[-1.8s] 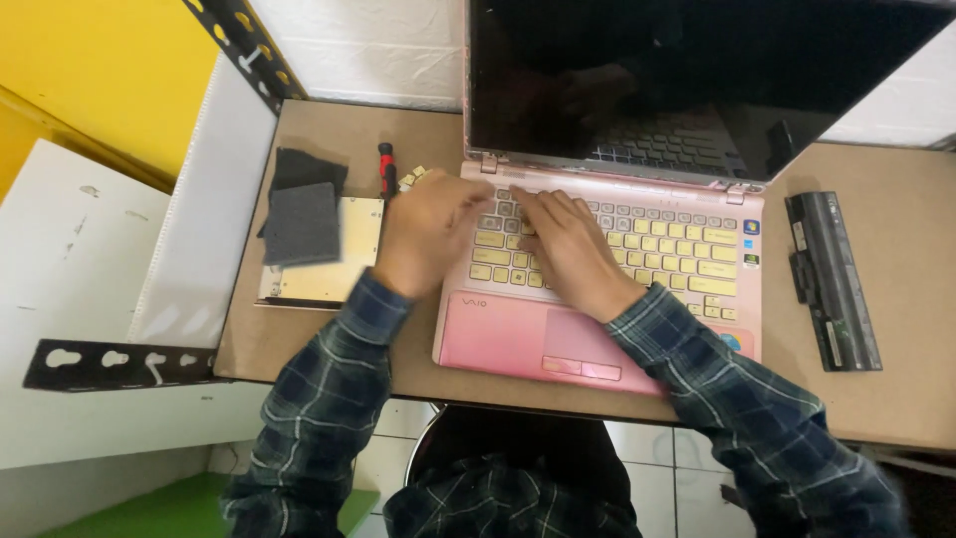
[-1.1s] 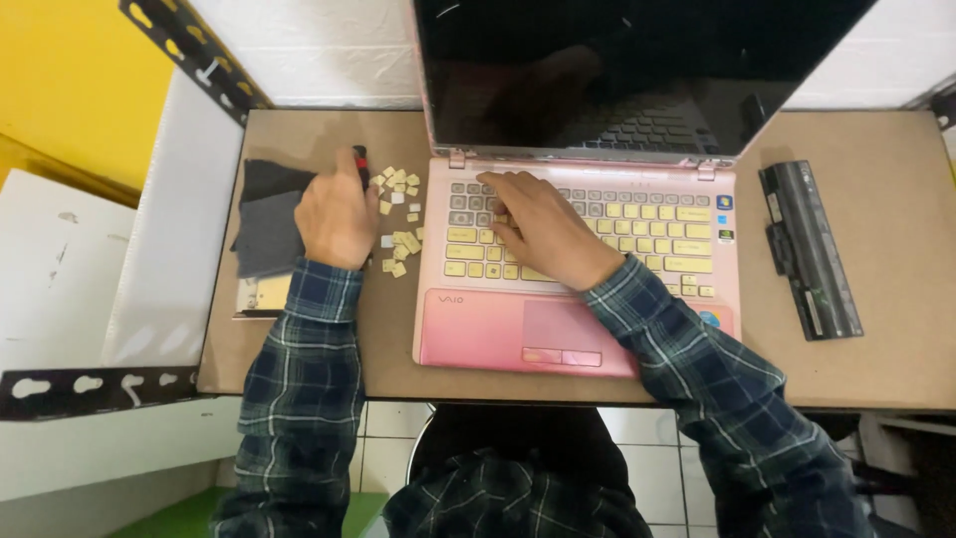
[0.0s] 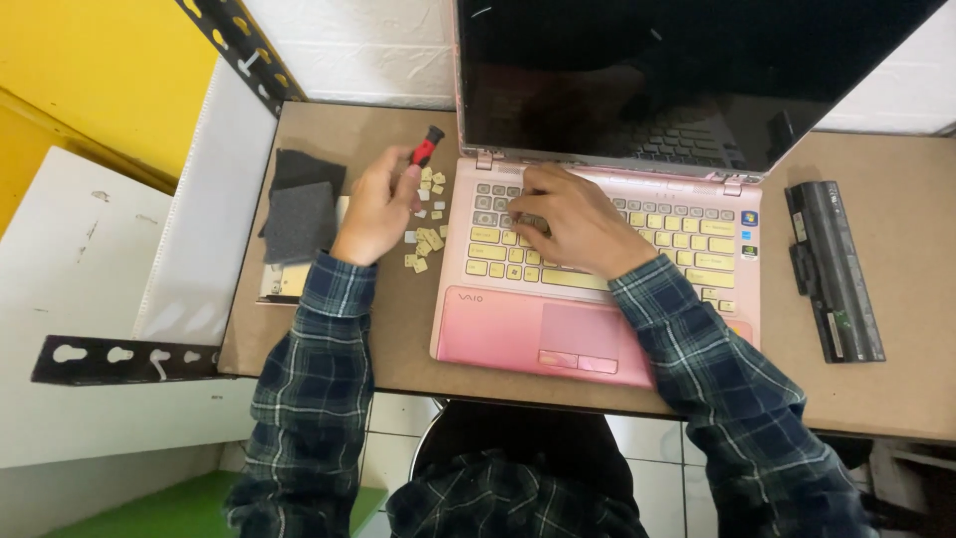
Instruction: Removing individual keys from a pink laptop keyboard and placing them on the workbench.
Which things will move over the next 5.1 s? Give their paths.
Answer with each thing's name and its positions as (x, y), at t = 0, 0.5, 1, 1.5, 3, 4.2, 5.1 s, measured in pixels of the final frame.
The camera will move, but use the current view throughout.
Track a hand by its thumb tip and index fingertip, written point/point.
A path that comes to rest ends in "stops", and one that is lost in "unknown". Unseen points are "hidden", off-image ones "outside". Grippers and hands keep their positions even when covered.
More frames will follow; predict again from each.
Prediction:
red and black screwdriver: (414, 167) (410, 168) (390, 182) (414, 199) stops
left hand: (415, 170)/(422, 153) (410, 181)/(403, 170) (405, 198)/(384, 179) (418, 217)/(422, 205) (516, 221)/(527, 219) (528, 237)/(527, 223) (532, 231)/(522, 226)
right hand: (515, 229)/(513, 217) (517, 229)/(511, 216) (523, 228)/(521, 215) (525, 228)/(511, 198) (535, 225)/(521, 180) (583, 199)/(572, 165) (579, 204)/(571, 182)

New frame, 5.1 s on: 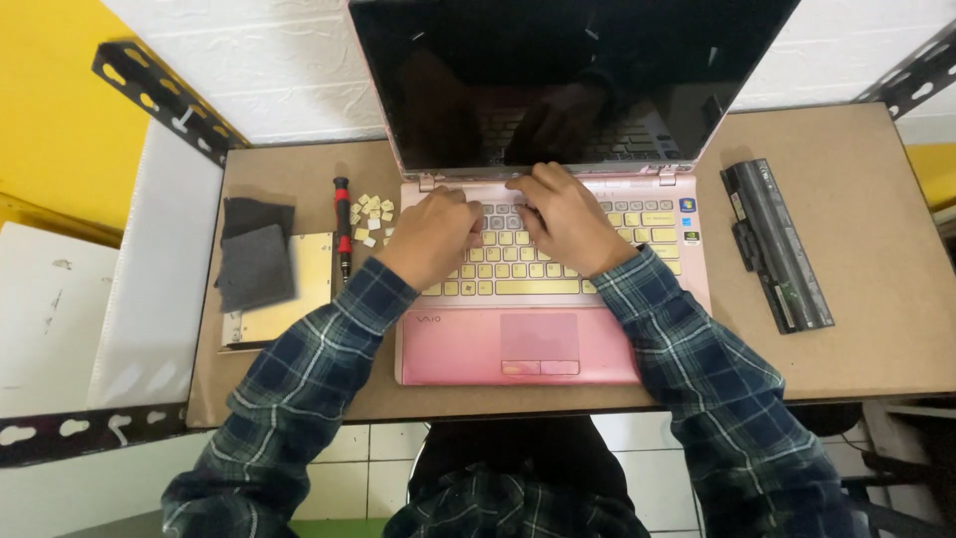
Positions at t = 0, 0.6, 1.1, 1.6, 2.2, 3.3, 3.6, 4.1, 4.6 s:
pale yellow keycap: hidden hidden (446, 218) (385, 221) (373, 238) hidden hidden hidden hidden
left hand: (480, 243)/(470, 240) (474, 247)/(472, 250) (446, 230)/(441, 218) (379, 210)/(385, 205) (377, 224)/(383, 218) (492, 237)/(490, 222) (481, 237)/(486, 223) (489, 239)/(491, 233) (488, 250)/(498, 212)
right hand: (522, 212)/(510, 192) (520, 209)/(508, 192) (519, 209)/(507, 194) (520, 213)/(510, 196) (520, 211)/(506, 193) (524, 244)/(493, 185) (528, 252)/(498, 201) (519, 239)/(488, 190) (513, 232)/(498, 209)

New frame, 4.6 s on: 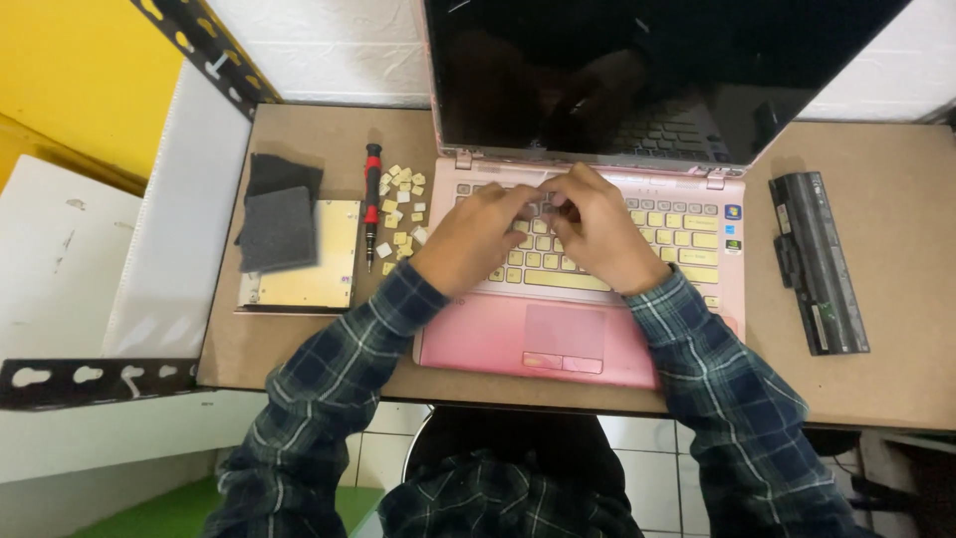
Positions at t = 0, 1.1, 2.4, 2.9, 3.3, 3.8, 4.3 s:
left hand: (521, 236)/(536, 198) (540, 212)/(543, 193) (530, 218)/(554, 219) (527, 212)/(523, 167) (405, 237)/(408, 222) (495, 246)/(514, 228) (542, 234)/(563, 193)
right hand: (549, 220)/(537, 194) (541, 207)/(544, 188) (541, 207)/(549, 214) (529, 218)/(531, 187) (578, 211)/(565, 197) (620, 225)/(605, 208) (749, 252)/(754, 231)

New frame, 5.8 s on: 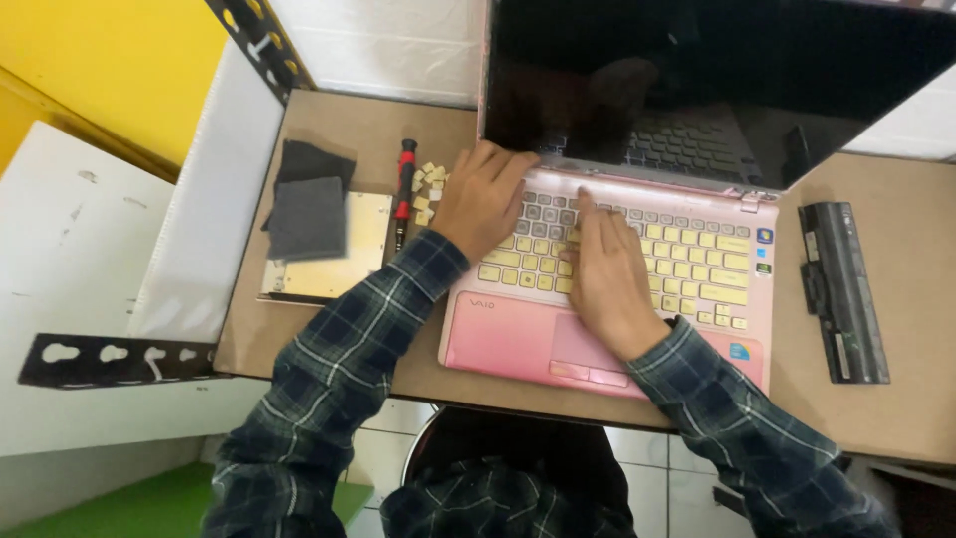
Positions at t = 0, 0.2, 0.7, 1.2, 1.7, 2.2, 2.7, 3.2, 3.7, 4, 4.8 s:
pale yellow keycap: hidden hidden hidden hidden hidden hidden hidden hidden (626, 239) (528, 164) hidden
left hand: (522, 180)/(536, 160) (523, 180)/(536, 167) (511, 172)/(519, 166) (517, 177)/(525, 173) (570, 235)/(582, 207) (579, 238)/(581, 200) (581, 246)/(578, 218) (572, 221)/(576, 208) (606, 278)/(625, 292) (518, 172)/(526, 137) (497, 191)/(506, 172)
right hand: (565, 246)/(578, 198) (566, 244)/(581, 188) (575, 241)/(566, 195) (571, 236)/(568, 203) (588, 223)/(567, 183) (605, 201)/(601, 164) (601, 200)/(598, 167) (599, 199)/(598, 175) (597, 201)/(598, 176) (606, 205)/(600, 183) (600, 247)/(586, 190)

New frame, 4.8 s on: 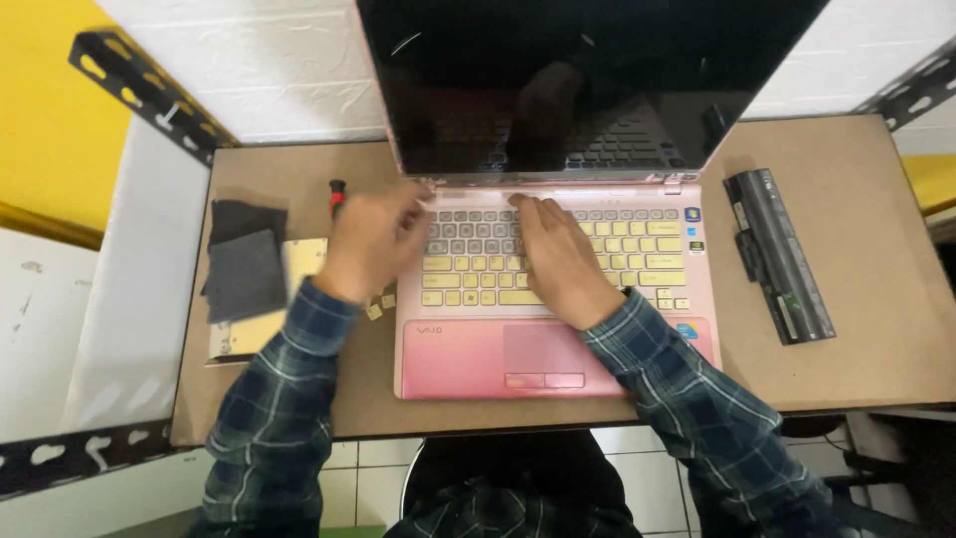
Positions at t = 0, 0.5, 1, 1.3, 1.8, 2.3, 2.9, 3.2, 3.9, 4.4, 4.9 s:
left hand: (426, 221)/(433, 200) (493, 251)/(503, 233) (494, 253)/(499, 241) (492, 252)/(499, 245) (494, 252)/(499, 246) (494, 253)/(497, 247) (494, 252)/(497, 248) (494, 252)/(499, 249) (507, 259)/(533, 239) (513, 259)/(533, 235) (533, 252)/(529, 240)
right hand: (538, 256)/(512, 205) (522, 252)/(533, 189) (528, 248)/(533, 200) (522, 246)/(534, 203) (534, 253)/(535, 199) (531, 251)/(537, 210) (526, 239)/(512, 212) (531, 255)/(511, 204) (694, 212)/(661, 146) (861, 127)/(803, 93) (760, 111)/(715, 91)

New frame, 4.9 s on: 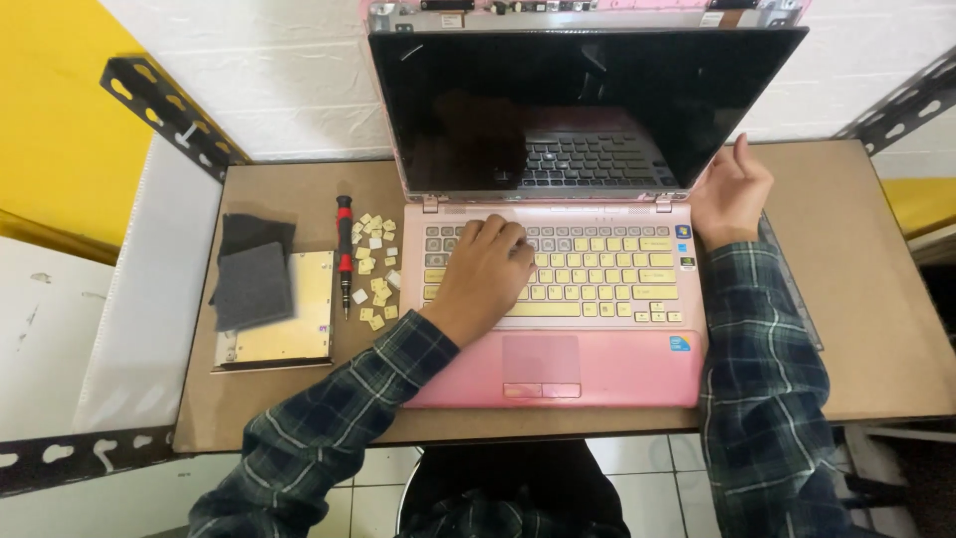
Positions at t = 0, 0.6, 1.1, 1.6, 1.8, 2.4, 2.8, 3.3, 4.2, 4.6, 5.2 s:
left hand: (530, 263)/(527, 252) (529, 258)/(560, 221) (573, 252)/(593, 219) (574, 247)/(605, 211) (571, 248)/(596, 205) (590, 249)/(625, 219) (589, 255)/(630, 221) (583, 255)/(623, 219) (524, 270)/(531, 253) (525, 262)/(525, 255) (530, 262)/(522, 254)

